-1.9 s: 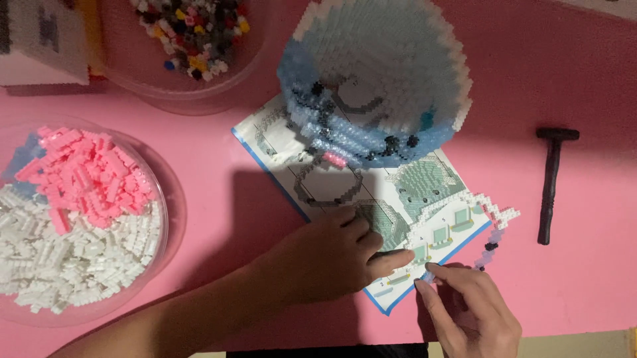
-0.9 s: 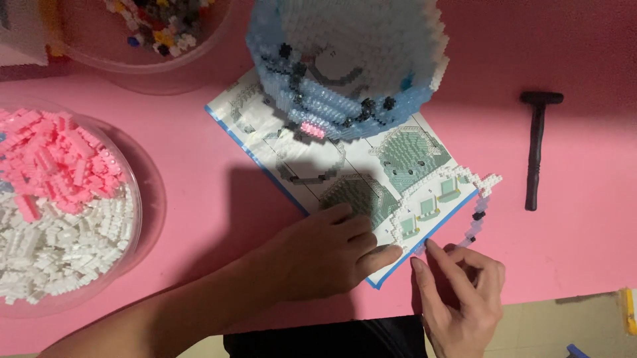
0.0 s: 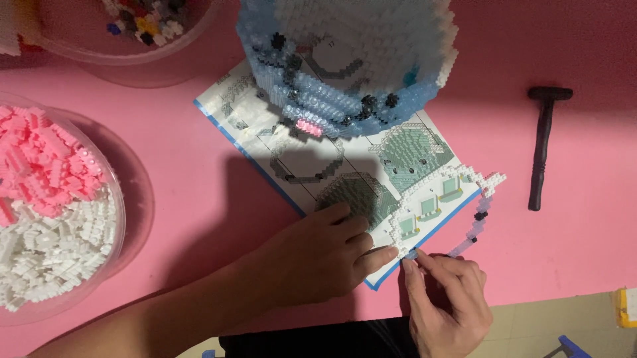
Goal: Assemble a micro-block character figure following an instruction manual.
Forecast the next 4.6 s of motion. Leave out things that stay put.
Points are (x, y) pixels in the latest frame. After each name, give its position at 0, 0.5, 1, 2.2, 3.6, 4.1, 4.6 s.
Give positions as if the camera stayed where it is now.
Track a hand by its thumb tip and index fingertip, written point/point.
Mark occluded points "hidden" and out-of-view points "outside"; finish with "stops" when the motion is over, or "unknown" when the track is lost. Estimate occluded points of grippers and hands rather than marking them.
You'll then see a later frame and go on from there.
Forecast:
small black hammer: (542, 139) (542, 139) (542, 139) (542, 139) (542, 143) (474, 285) (448, 277)
right hand: (406, 262)/(422, 250) (410, 266)/(420, 253) (410, 266)/(423, 255) (408, 261)/(419, 243) (546, 196)/(555, 196) (511, 291)/(493, 312) (500, 284)/(483, 310)

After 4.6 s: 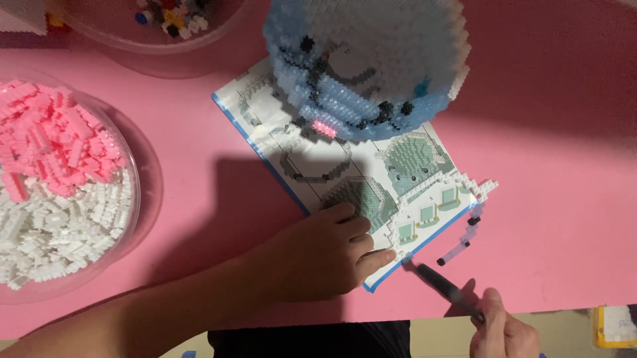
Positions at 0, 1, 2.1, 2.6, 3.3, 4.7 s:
small black hammer: (445, 286) (531, 214) (546, 214) stops
translucent light blue micro-block: (406, 259) hidden (431, 312) (422, 282) (427, 271) (415, 255)
left hand: (367, 269)/(389, 253) (395, 282)/(406, 252) (436, 298)/(441, 254) (380, 285)/(395, 262) (377, 285)/(384, 259) (376, 276)/(394, 246)
right hand: (494, 295)/(477, 321) (550, 256)/(541, 264) (422, 317)/(441, 306) (433, 293)/(431, 291) (430, 296)/(443, 276) (413, 264)/(427, 252)

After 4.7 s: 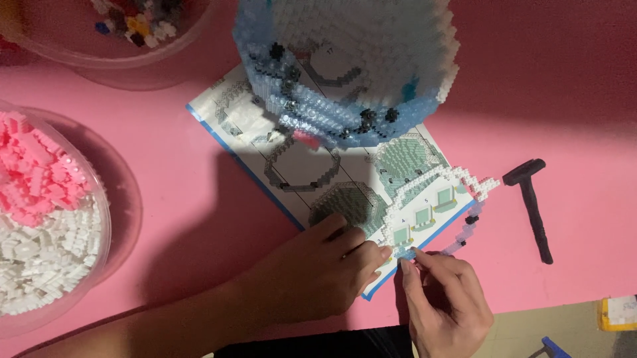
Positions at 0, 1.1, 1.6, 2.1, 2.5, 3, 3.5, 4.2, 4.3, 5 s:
black micro-block: hidden hidden hidden hidden hidden hidden hidden (365, 114) (480, 208) (421, 272)
left hand: (366, 278)/(384, 246) (369, 280)/(384, 249) (367, 277)/(367, 261) (371, 282)/(373, 256) (377, 283)/(390, 252) (386, 291)/(414, 261) (369, 278)/(395, 260) (370, 292)/(401, 265) (369, 301)/(398, 272) (375, 277)/(397, 240)
right hand: (406, 263)/(420, 251) (412, 255)/(427, 259) (480, 265)/(480, 257) (389, 285)/(401, 252) (398, 289)/(416, 258) (218, 52)/(204, 3) outside (410, 147)/(397, 80) (498, 234)/(507, 196) (423, 282)/(439, 270)

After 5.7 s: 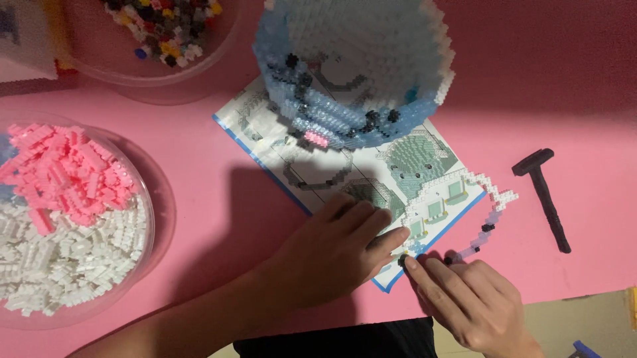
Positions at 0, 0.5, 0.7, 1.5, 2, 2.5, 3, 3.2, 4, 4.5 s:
black micro-block: (403, 261) (402, 265) (402, 265) (431, 267) (427, 267) (430, 253) stops
left hand: (386, 256)/(398, 229) (388, 264)/(392, 232) (387, 263)/(391, 232) (398, 310)/(414, 241) (401, 308)/(417, 237) (397, 302)/(416, 238) (398, 303)/(416, 236) (397, 304)/(416, 236) (399, 304)/(416, 235) (402, 306)/(416, 237)
right hand: (421, 286)/(412, 256) (409, 283)/(426, 260) (404, 278)/(433, 263) (418, 275)/(444, 262) (415, 278)/(437, 264) (424, 260)/(441, 250) (425, 258)/(441, 247) (423, 259)/(440, 248) (426, 257)/(439, 246) (431, 256)/(441, 255)

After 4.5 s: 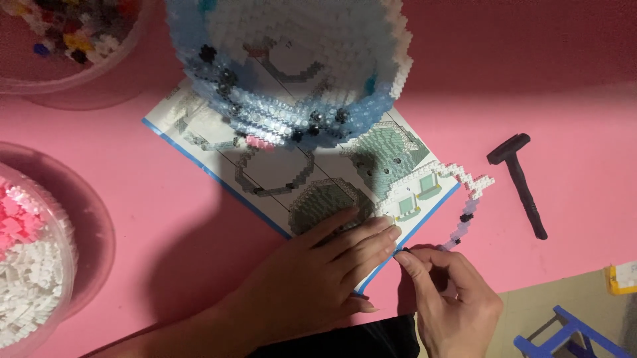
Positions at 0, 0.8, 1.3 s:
right hand: (406, 257)/(416, 255) (408, 268)/(410, 249) (436, 262)/(440, 241)

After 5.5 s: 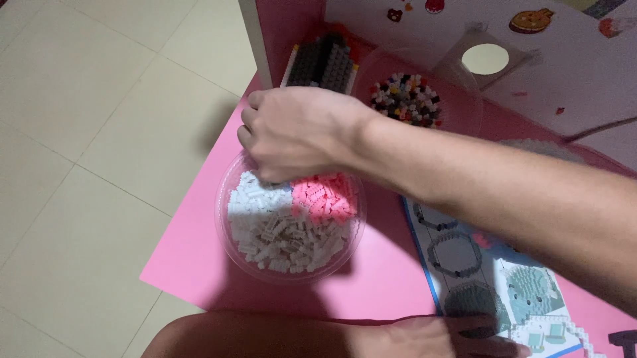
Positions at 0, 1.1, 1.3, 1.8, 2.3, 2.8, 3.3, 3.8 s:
right hand: (288, 152)/(304, 130) outside outside outside outside outside outside outside

